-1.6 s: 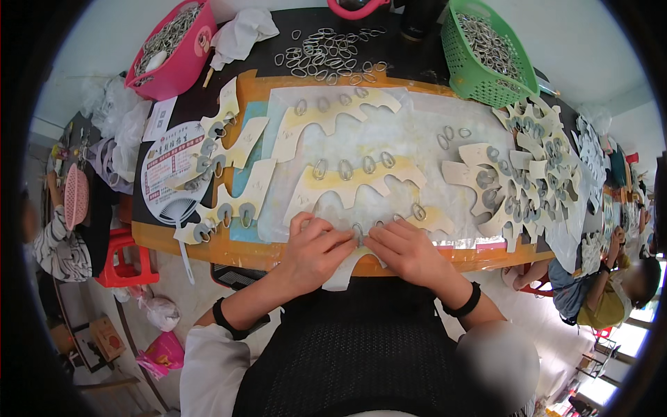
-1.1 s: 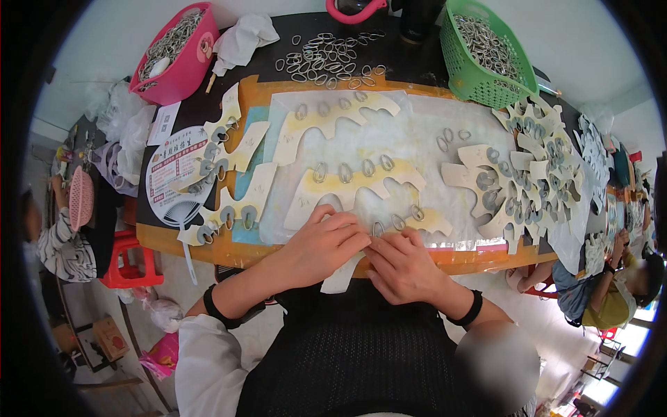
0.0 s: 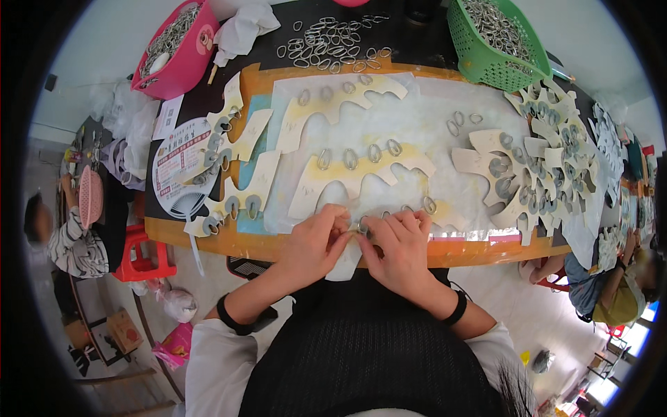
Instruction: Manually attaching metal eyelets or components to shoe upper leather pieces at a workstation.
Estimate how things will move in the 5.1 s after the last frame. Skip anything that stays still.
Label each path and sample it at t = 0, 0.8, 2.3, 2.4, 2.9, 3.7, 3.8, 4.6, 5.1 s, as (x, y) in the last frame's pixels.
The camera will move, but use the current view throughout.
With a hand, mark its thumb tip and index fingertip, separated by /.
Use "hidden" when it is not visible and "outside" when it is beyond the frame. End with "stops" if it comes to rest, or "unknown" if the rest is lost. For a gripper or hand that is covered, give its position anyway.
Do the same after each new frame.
left hand: (350, 235)/(346, 213) (348, 257)/(343, 241) (334, 230)/(352, 212) (340, 237)/(362, 217) (341, 250)/(354, 237) (337, 240)/(350, 227) (339, 241)/(350, 227) (342, 255)/(351, 243) (342, 266)/(352, 246)
right hand: (367, 235)/(371, 225) (372, 257)/(360, 240) (374, 259)/(361, 236) (374, 259)/(360, 238) (372, 258)/(362, 234) (377, 256)/(366, 235) (377, 255)/(366, 235) (380, 248)/(375, 245) (371, 268)/(375, 249)

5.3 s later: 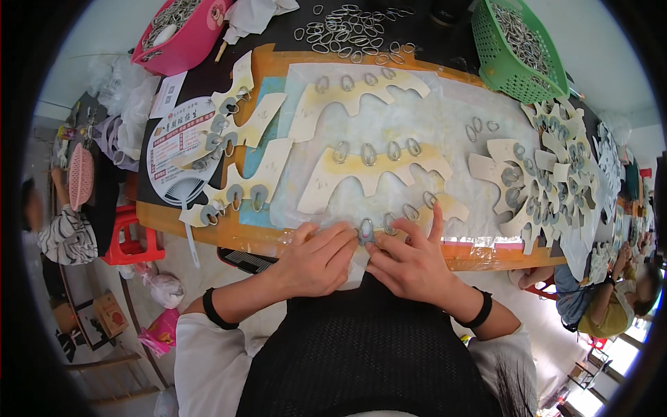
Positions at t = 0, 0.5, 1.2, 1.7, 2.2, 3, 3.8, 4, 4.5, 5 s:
cream leather shoe piece with metal rings: (389, 234) (393, 237) (388, 239) (386, 268) (394, 263) (435, 218) (370, 208) (368, 208) (376, 242) (387, 233)
left hand: (345, 258)/(356, 239) (351, 253)/(361, 242) (367, 229)/(362, 225) (376, 242)/(374, 253) (379, 249)/(379, 248) (389, 250)/(381, 231) (364, 214)/(365, 213) (360, 216)/(361, 208) (312, 278)/(333, 221) (386, 234)/(393, 204)
right hand: (374, 266)/(375, 247) (411, 228)/(410, 214) (384, 239)/(392, 226) (393, 262)/(394, 260) (398, 248)/(397, 247) (455, 184)/(439, 198) (392, 211)/(393, 202) (386, 211)/(390, 203) (395, 235)/(395, 231) (402, 232)/(400, 229)

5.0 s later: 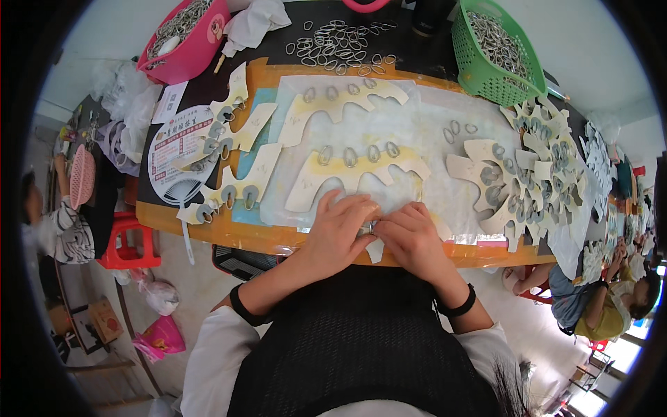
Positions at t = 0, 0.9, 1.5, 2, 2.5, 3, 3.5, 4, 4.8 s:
cream leather shoe piece with metal rings: (373, 236) (379, 241) (379, 242) (376, 241) (370, 242) (369, 242) (369, 241) (384, 232) (379, 201)
left hand: (372, 237)/(378, 207) (367, 243)/(374, 238) (365, 245)/(374, 240) (363, 245)/(369, 240) (349, 246)/(349, 245) (352, 250)/(362, 233) (352, 262)/(360, 245) (359, 257)/(370, 240) (364, 215)/(359, 191)
right hand: (388, 235)/(385, 231) (403, 241)/(394, 228) (400, 246)/(392, 234) (392, 265)/(390, 239) (391, 261)/(383, 241) (382, 253)/(378, 237) (383, 251)/(384, 240) (416, 184)/(417, 172) (385, 191)/(396, 140)

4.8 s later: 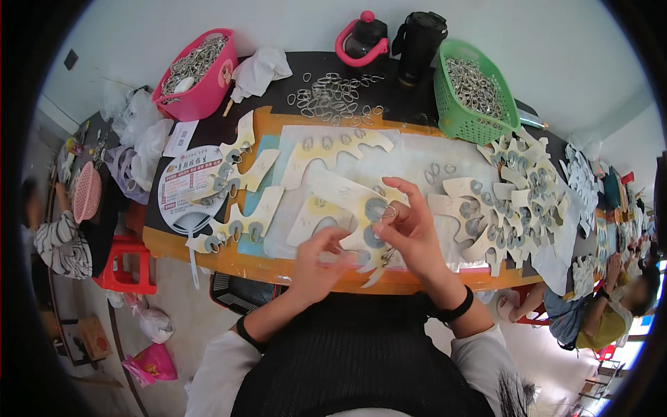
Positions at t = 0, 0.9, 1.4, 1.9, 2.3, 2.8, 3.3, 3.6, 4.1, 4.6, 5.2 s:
cream leather shoe piece with metal rings: (370, 238) (355, 237) (347, 237) (345, 241) (346, 261) (364, 266) (369, 268) (371, 269) (371, 272) (366, 269) (361, 271)
left hand: (357, 251)/(352, 229) (354, 244)/(357, 240) (353, 248)/(350, 230) (351, 251)/(346, 231) (342, 291)/(333, 249) (363, 271)/(364, 244) (362, 269)/(367, 264) (362, 271)/(365, 267) (359, 275)/(369, 266) (352, 273)/(360, 265) (347, 269)/(350, 262)
right hand: (375, 228)/(384, 183) (372, 242)/(377, 226) (368, 245)/(372, 235) (364, 248)/(367, 238) (370, 259)/(371, 252) (382, 261)/(376, 258) (388, 273)/(380, 260) (388, 271)/(380, 259) (394, 279)/(386, 266) (379, 281)/(379, 262) (377, 280)/(376, 262)

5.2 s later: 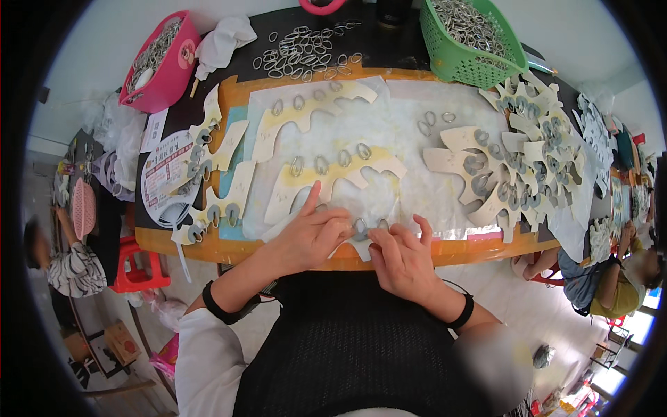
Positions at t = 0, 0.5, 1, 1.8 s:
cream leather shoe piece with metal rings: (361, 239) (361, 241) (364, 239) (354, 224)
left hand: (345, 237)/(347, 231) (348, 253)/(358, 237) (360, 254)/(360, 240) (344, 255)/(344, 240)
right hand: (379, 247)/(376, 229) (374, 255)/(374, 243) (378, 253)/(380, 244) (370, 225)/(370, 207)

